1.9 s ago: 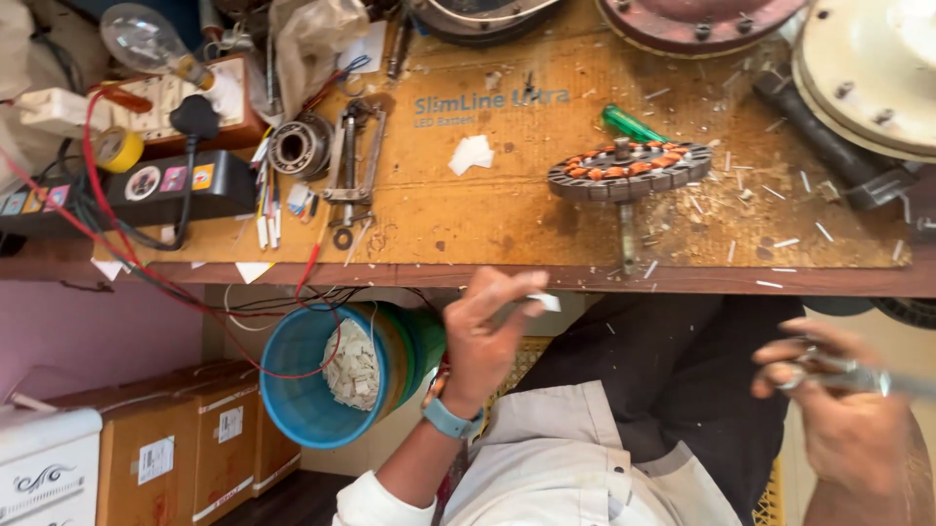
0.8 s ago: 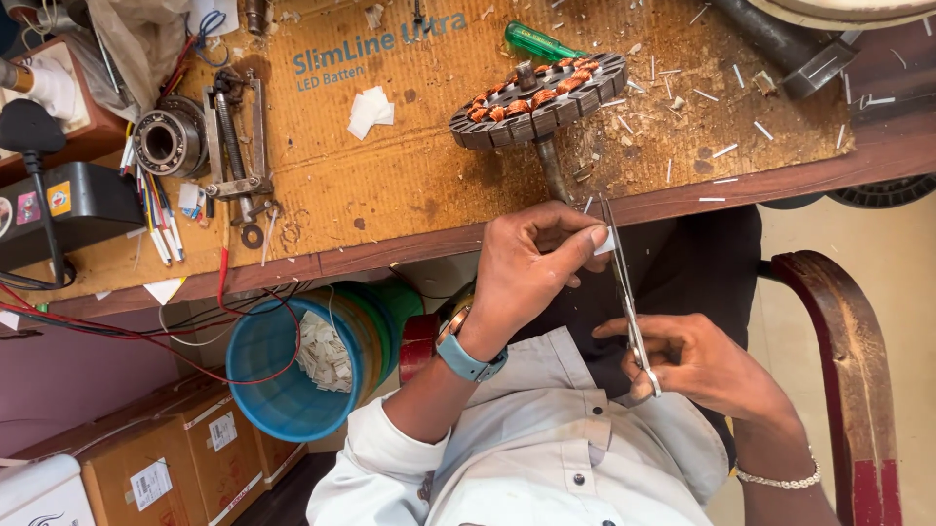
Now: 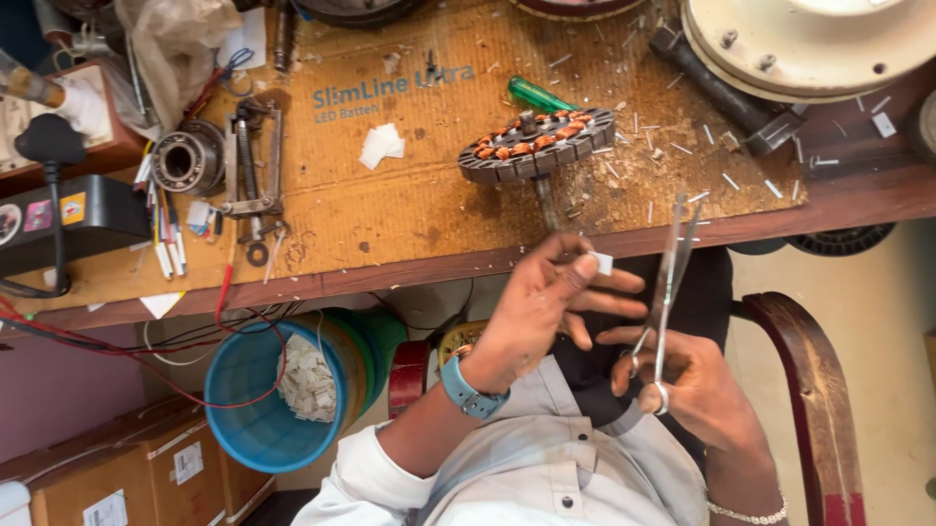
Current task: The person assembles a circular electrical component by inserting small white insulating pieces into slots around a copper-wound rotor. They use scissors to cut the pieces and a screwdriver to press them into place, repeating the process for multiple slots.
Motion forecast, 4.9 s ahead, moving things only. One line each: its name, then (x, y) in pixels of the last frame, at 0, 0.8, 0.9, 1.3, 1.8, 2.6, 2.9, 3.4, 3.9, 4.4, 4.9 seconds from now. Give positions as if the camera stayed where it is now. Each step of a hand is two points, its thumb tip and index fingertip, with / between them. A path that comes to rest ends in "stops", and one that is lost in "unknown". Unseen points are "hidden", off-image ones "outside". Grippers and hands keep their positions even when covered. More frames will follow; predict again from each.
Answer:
steel scissors: (667, 292) (625, 338) (624, 340) (618, 339) (617, 337) (704, 151) (699, 137) stops
small white insulating paper piece: (600, 263) (631, 287) (630, 289) (618, 285) (610, 290) (623, 357) (616, 338) (605, 290) (616, 313) (602, 305) (608, 293)
left hand: (590, 263)/(598, 259) (626, 280)/(629, 275) (625, 282)/(627, 279) (615, 277)/(616, 277) (610, 279)/(612, 281) (621, 347)/(622, 347) (604, 332)/(601, 327) (598, 294)/(589, 289) (604, 306)/(610, 299) (592, 303)/(594, 302) (609, 305)/(607, 294)
right hand: (635, 401)/(609, 344) (608, 433)/(590, 366) (606, 434)/(591, 368) (603, 435)/(588, 375) (603, 428)/(593, 390) (737, 208)/(754, 164) (694, 215)/(704, 167) (615, 303)/(619, 277) (629, 324)/(635, 308) (611, 322)/(621, 306) (612, 294)/(609, 286)

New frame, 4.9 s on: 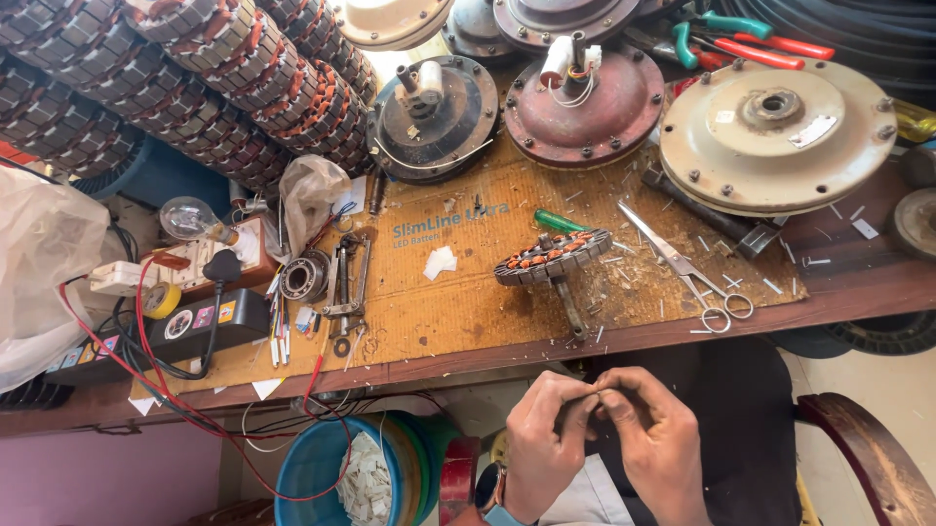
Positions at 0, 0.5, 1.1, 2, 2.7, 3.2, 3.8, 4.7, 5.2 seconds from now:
small white insulating paper piece: (597, 392) (641, 402) (599, 414) (582, 409) (578, 422) (581, 445) (612, 436) (584, 284) (557, 279)
left hand: (592, 399)/(589, 389) (631, 412)/(629, 397) (595, 419)/(595, 406) (576, 415)/(569, 407) (575, 440)/(563, 422) (581, 455)/(574, 433) (568, 428)/(556, 366) (551, 277)/(549, 229) (542, 270)/(543, 232)
right hand: (605, 396)/(603, 389) (644, 403)/(651, 384) (606, 422)/(613, 410) (594, 407)/(591, 396) (589, 431)/(589, 420) (597, 443)/(600, 442) (631, 431)/(625, 428) (586, 278)/(594, 276) (562, 271)/(569, 269)

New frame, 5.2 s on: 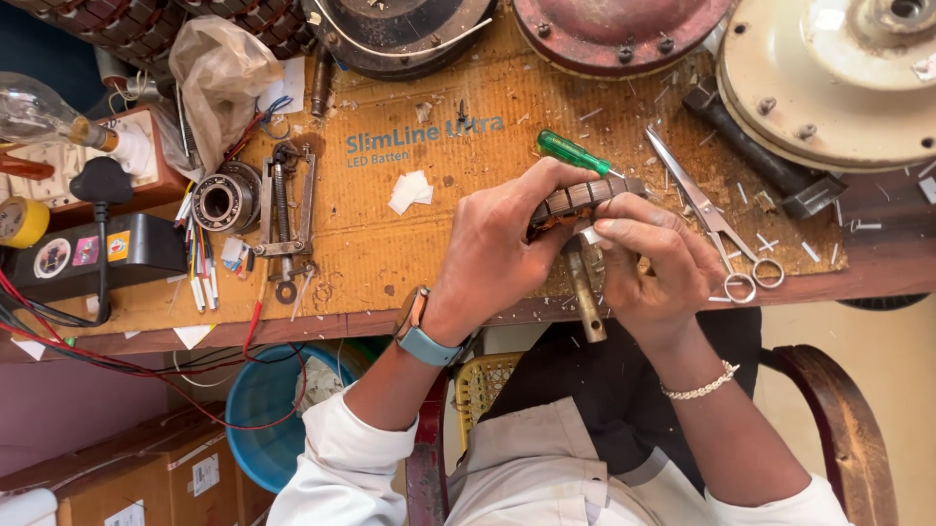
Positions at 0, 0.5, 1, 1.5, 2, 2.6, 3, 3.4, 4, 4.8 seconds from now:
copper-wound rotor with shaft: (582, 203) (578, 198) (587, 202) (584, 206) (575, 208) (579, 206) (581, 206) (587, 208) (576, 211) (563, 248)
small white insulating paper piece: (591, 234) (618, 227) (606, 214) (597, 217) (584, 220) (584, 221) (579, 222) (586, 221) (576, 226) (574, 267)
left hand: (573, 221)/(588, 172) (583, 210)/(587, 177) (586, 220)/(592, 189) (587, 229)/(595, 183) (568, 235)/(591, 167) (570, 235)/(590, 182) (570, 237)/(586, 184) (573, 241)/(588, 180) (572, 240)/(584, 188) (565, 272)/(610, 210)
right hand: (596, 223)/(612, 225) (617, 215)/(635, 215) (627, 212)/(621, 213) (616, 225)/(615, 207) (609, 226)/(612, 210) (607, 236)/(598, 219) (610, 247)/(591, 224) (617, 243)/(596, 224) (589, 249)/(571, 228) (592, 272)/(603, 241)

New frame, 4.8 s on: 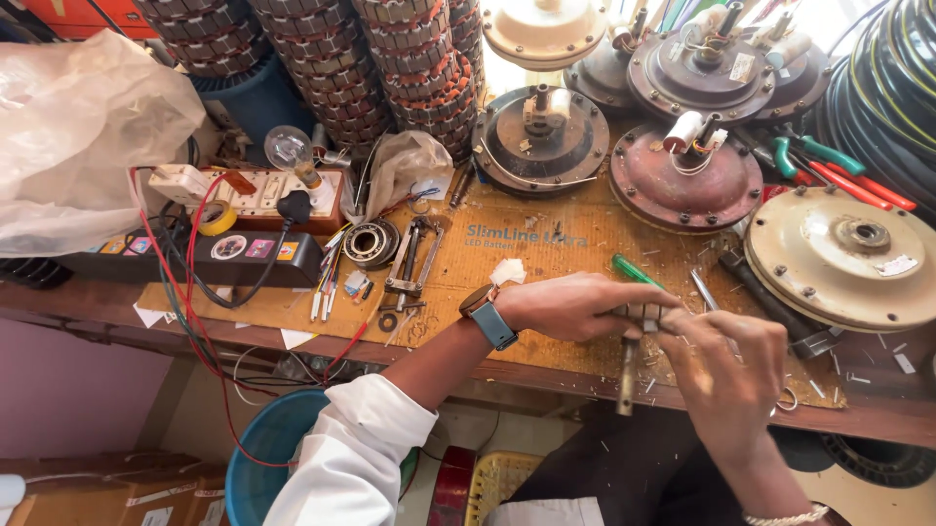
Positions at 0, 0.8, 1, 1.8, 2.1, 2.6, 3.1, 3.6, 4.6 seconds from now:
copper-wound rotor with shaft: (639, 314) (668, 318) (665, 306) (677, 311) (675, 309) (682, 309) (667, 303) (672, 301) (646, 277)
small white insulating paper piece: (649, 324) (653, 329) (655, 321) (676, 332) hidden hidden hidden (706, 368) hidden
left hand: (636, 333)/(683, 292) (645, 347)/(687, 288) (656, 337)/(672, 273) (669, 339)/(670, 291) (669, 339)/(666, 293) (645, 337)/(667, 295) (640, 339)/(656, 302) (638, 324)/(659, 290) (647, 312)/(606, 260)
right hand: (661, 333)/(678, 308) (663, 336)/(694, 287) (665, 337)/(689, 289) (672, 336)/(697, 295) (668, 333)/(693, 296) (736, 344)/(749, 328) (686, 371)/(665, 357) (707, 374)/(701, 380) (687, 282)/(686, 246)

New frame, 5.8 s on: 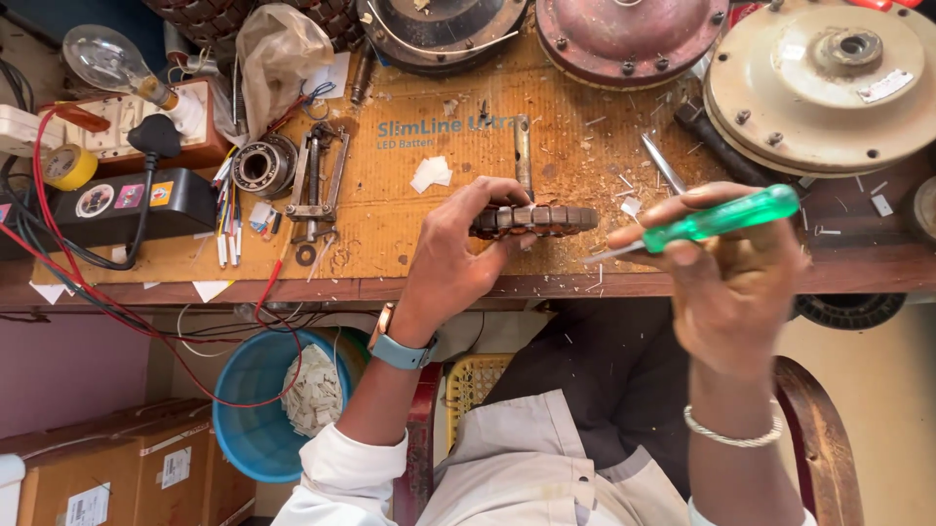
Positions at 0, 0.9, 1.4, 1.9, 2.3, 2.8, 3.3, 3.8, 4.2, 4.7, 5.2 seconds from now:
copper-wound rotor with shaft: (532, 221) (531, 216) (532, 215) (536, 218) (535, 226) (524, 212) (524, 211) (512, 209) (524, 198) stops
green-handled screwdriver: (702, 224) (650, 241) (628, 237) (655, 255) (636, 254) (699, 234) (640, 209) (599, 201) (614, 187) (621, 197) (679, 198)
left hand: (530, 238)/(521, 196) (524, 238)/(518, 199) (522, 240)/(520, 199) (521, 243)/(521, 204) (531, 247)/(528, 207) (516, 238)/(510, 197) (516, 235)/(512, 194) (518, 232)/(516, 186) (525, 219)/(537, 168) (524, 218)/(529, 172) (521, 226)/(521, 185)
right hand: (677, 242)/(688, 201) (622, 230)/(651, 201) (609, 222)/(624, 188) (635, 250)/(659, 217) (614, 236)/(636, 202) (673, 230)/(708, 194) (609, 214)/(641, 181) (575, 207)/(594, 171) (573, 194)/(600, 151) (583, 204)/(604, 161) (644, 210)/(666, 170)

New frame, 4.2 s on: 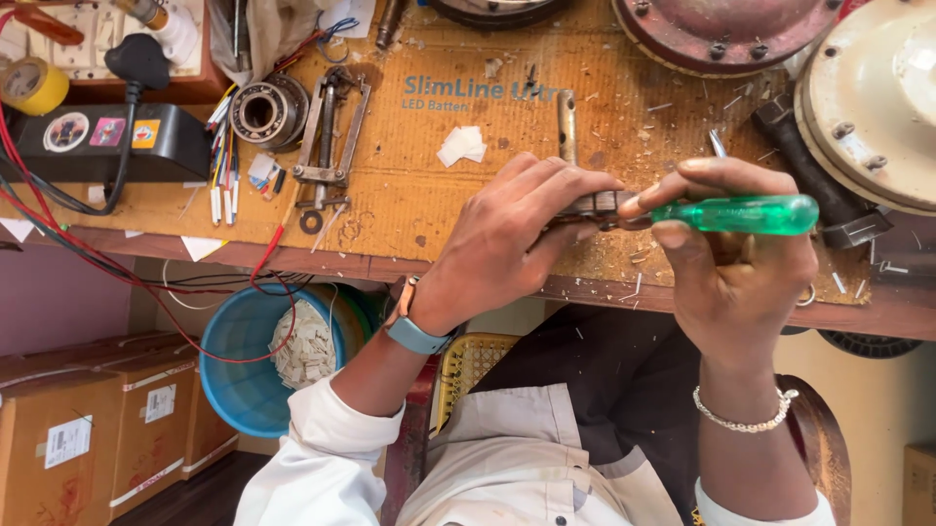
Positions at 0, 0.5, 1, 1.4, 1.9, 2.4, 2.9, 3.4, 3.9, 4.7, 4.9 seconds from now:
green-handled screwdriver: (709, 215) (719, 230) (795, 246) (769, 236) (751, 240) (688, 253) (658, 290) (795, 229) (699, 230) (710, 224) (678, 236)
left hand: (583, 229)/(613, 175) (582, 228)/(603, 178) (577, 236)/(589, 191) (571, 239)/(585, 191) (573, 242)/(588, 192) (569, 235)/(613, 172) (560, 228)/(584, 183) (568, 227)/(593, 191) (578, 223)/(596, 193) (583, 226)/(603, 196) (582, 225)/(604, 193)
right hand: (657, 217)/(698, 167) (671, 233)/(703, 182) (750, 254)/(780, 205) (730, 245)/(755, 197) (702, 237)/(732, 201) (637, 244)/(671, 212) (602, 260)/(641, 247) (753, 226)/(768, 191) (644, 224)/(678, 185) (646, 216)/(687, 175) (623, 224)/(655, 185)

